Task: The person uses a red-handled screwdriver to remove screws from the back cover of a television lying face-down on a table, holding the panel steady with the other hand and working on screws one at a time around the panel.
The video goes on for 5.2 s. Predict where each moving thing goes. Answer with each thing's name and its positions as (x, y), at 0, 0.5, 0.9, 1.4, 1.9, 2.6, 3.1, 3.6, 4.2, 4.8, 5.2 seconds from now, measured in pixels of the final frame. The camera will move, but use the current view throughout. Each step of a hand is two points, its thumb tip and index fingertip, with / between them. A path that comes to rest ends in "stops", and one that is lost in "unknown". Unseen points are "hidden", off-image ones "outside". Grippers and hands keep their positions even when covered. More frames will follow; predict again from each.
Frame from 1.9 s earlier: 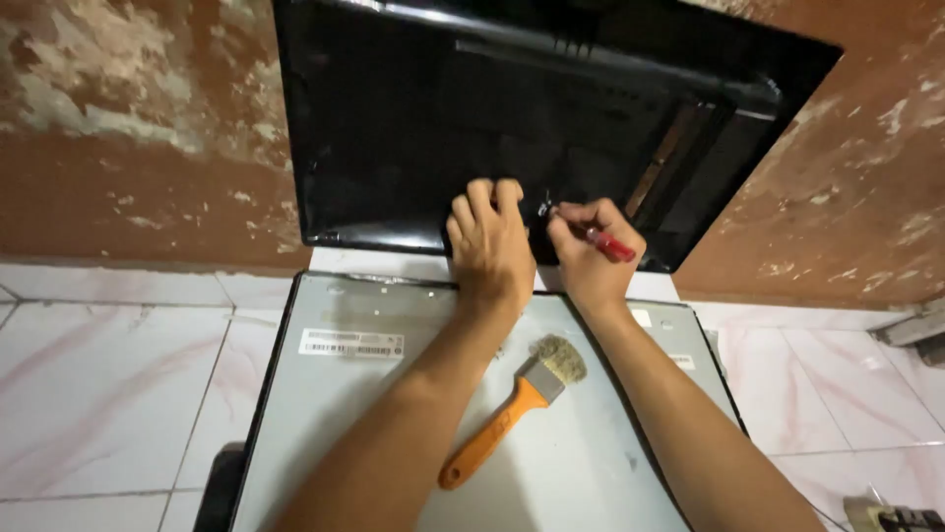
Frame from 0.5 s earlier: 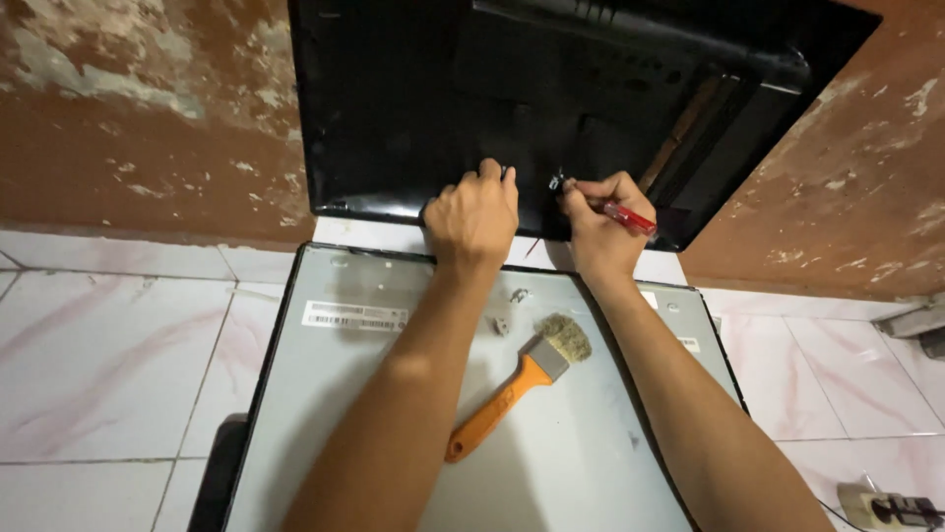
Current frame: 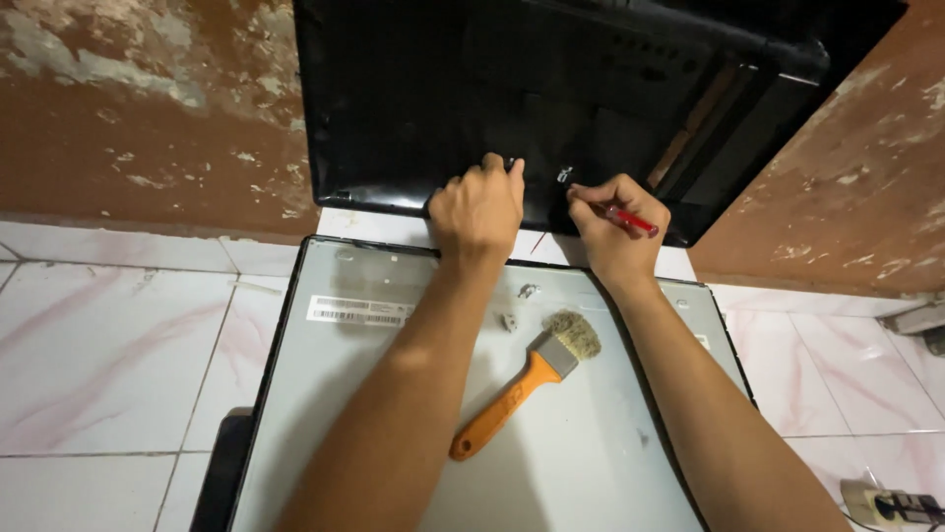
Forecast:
red-handled screwdriver: (620, 216) (595, 232) (594, 229) (598, 230) (625, 224) (620, 215) (613, 216) (613, 224) (600, 223) (613, 216) (611, 215)
left hand: (517, 165)/(490, 173) (519, 169)/(493, 200) (514, 167)/(491, 197) (514, 169)/(488, 199) (504, 165)/(484, 196) (512, 172)/(491, 208) (512, 169)/(492, 200) (509, 168)/(489, 199) (512, 162)/(494, 191) stops

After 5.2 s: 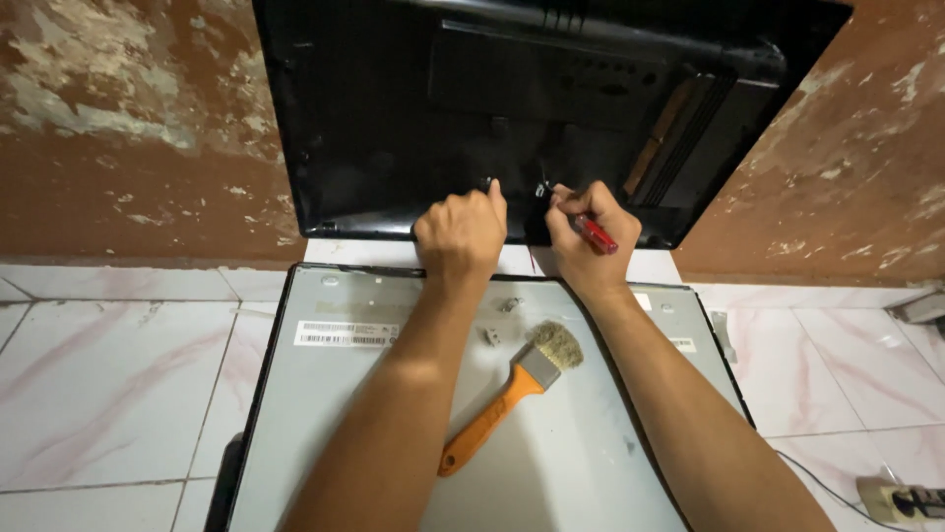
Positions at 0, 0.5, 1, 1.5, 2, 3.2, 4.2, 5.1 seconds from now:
red-handled screwdriver: (588, 229) (595, 223) (586, 233) (580, 231) (588, 237) (574, 240) (570, 242) (527, 254)
left hand: (491, 184)/(475, 212) (486, 182)/(468, 207) (489, 179)/(470, 210) (487, 185)/(472, 214) (487, 185)/(472, 215) (491, 188)/(477, 216) (499, 190)/(469, 225) (448, 147)/(451, 171)
right hand: (552, 199)/(560, 211) (553, 196)/(563, 208) (547, 207)/(554, 216) (545, 205)/(552, 217) (548, 217)/(558, 226) (545, 214)/(557, 229) (567, 195)/(566, 180) (504, 285)/(505, 278)

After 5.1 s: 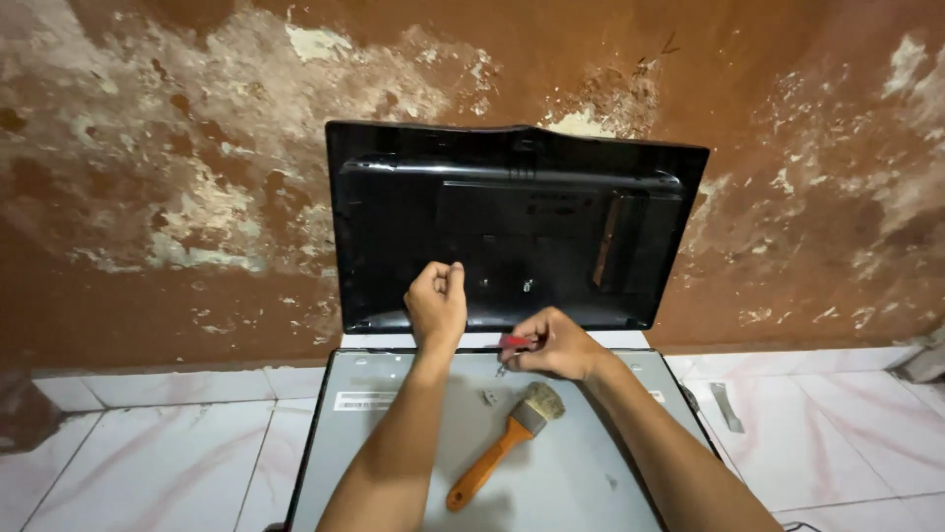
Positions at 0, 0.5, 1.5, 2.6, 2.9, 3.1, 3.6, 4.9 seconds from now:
red-handled screwdriver: (518, 341) (518, 318) (526, 299) (514, 311) (508, 313) (507, 311) (517, 270) (505, 264)
small metal bracket: (502, 368) (497, 332) (478, 258) (472, 256) (473, 259) (474, 258) (475, 257) (487, 252)
left hand: (455, 269)/(458, 286) (486, 282)/(488, 299) (475, 265)/(475, 256) (465, 265)/(467, 256) (466, 268)/(473, 254) (468, 267)/(476, 254) (469, 266)/(470, 257) (479, 271)/(481, 243)
right hand: (502, 367)/(503, 362) (505, 336)/(508, 336) (509, 312)/(515, 325) (502, 324)/(512, 336) (500, 327)/(510, 335) (500, 326)/(508, 334) (492, 280)/(495, 279) (487, 260)/(494, 253)

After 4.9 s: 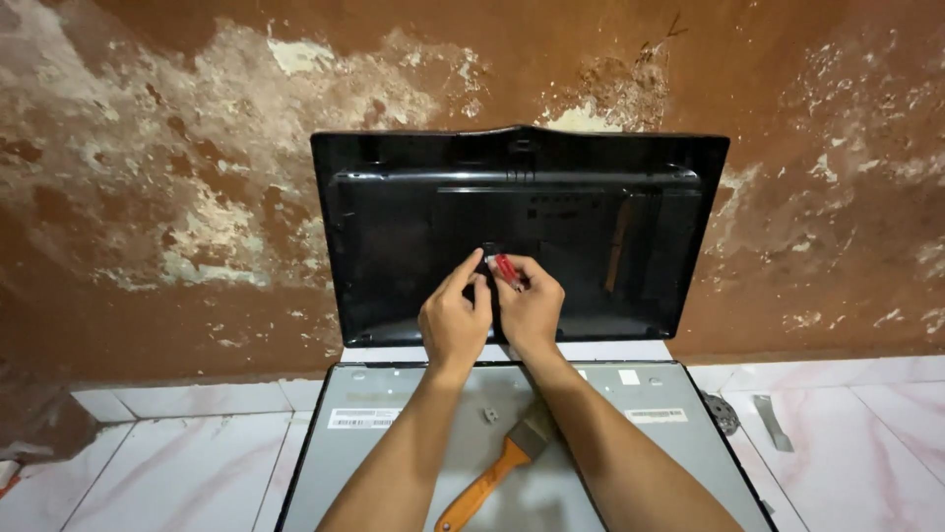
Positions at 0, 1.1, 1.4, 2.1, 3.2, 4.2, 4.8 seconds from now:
red-handled screwdriver: (509, 272) (526, 272) (521, 279) (507, 291) (501, 300) (503, 300) (512, 294)

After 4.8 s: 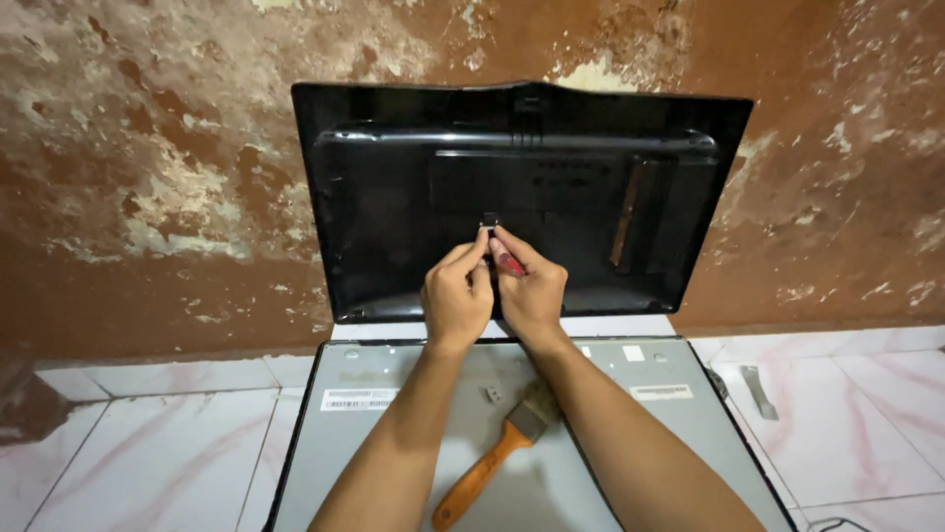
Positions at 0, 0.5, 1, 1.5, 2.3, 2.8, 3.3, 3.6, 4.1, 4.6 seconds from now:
left hand: (479, 265)/(489, 228) (478, 267)/(488, 230) (483, 275)/(492, 226) (483, 271)/(487, 223) (488, 271)/(487, 226) (484, 270)/(487, 226) (449, 251)/(368, 223) (436, 245)/(346, 232) (475, 250)/(399, 209) (483, 253)/(414, 205)
right hand: (492, 245)/(493, 228) (489, 249)/(492, 229) (491, 257)/(489, 228) (491, 257)/(488, 227) (507, 252)/(505, 255) (506, 261)/(502, 252) (509, 250)/(497, 245) (514, 260)/(514, 245) (509, 259)/(501, 242) (510, 260)/(498, 238)

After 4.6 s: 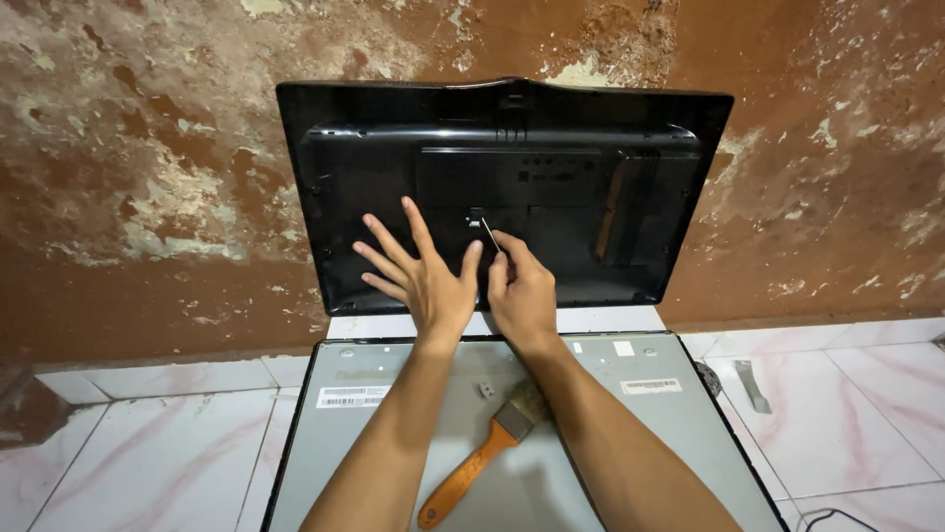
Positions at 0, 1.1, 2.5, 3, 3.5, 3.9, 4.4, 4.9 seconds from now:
red-handled screwdriver: (498, 248) (500, 257) (558, 245) (555, 243) (556, 242) (551, 239) (556, 240) (560, 240)
small metal bracket: (474, 223) (477, 225) hidden (517, 316) (514, 316) hidden hidden hidden
left hand: (475, 250)/(406, 203) (475, 249)/(480, 230) (511, 304)/(503, 304) (507, 329)/(507, 326) (511, 329)/(505, 322) (507, 321)/(515, 313) (517, 329)/(518, 320) (516, 324)/(515, 336)
right hand: (501, 256)/(490, 234) (504, 266)/(498, 273) (550, 252)/(538, 272) (551, 248)/(536, 270) (552, 247)/(535, 270) (547, 243)/(531, 269) (551, 243)/(535, 270) (557, 246)/(536, 270)

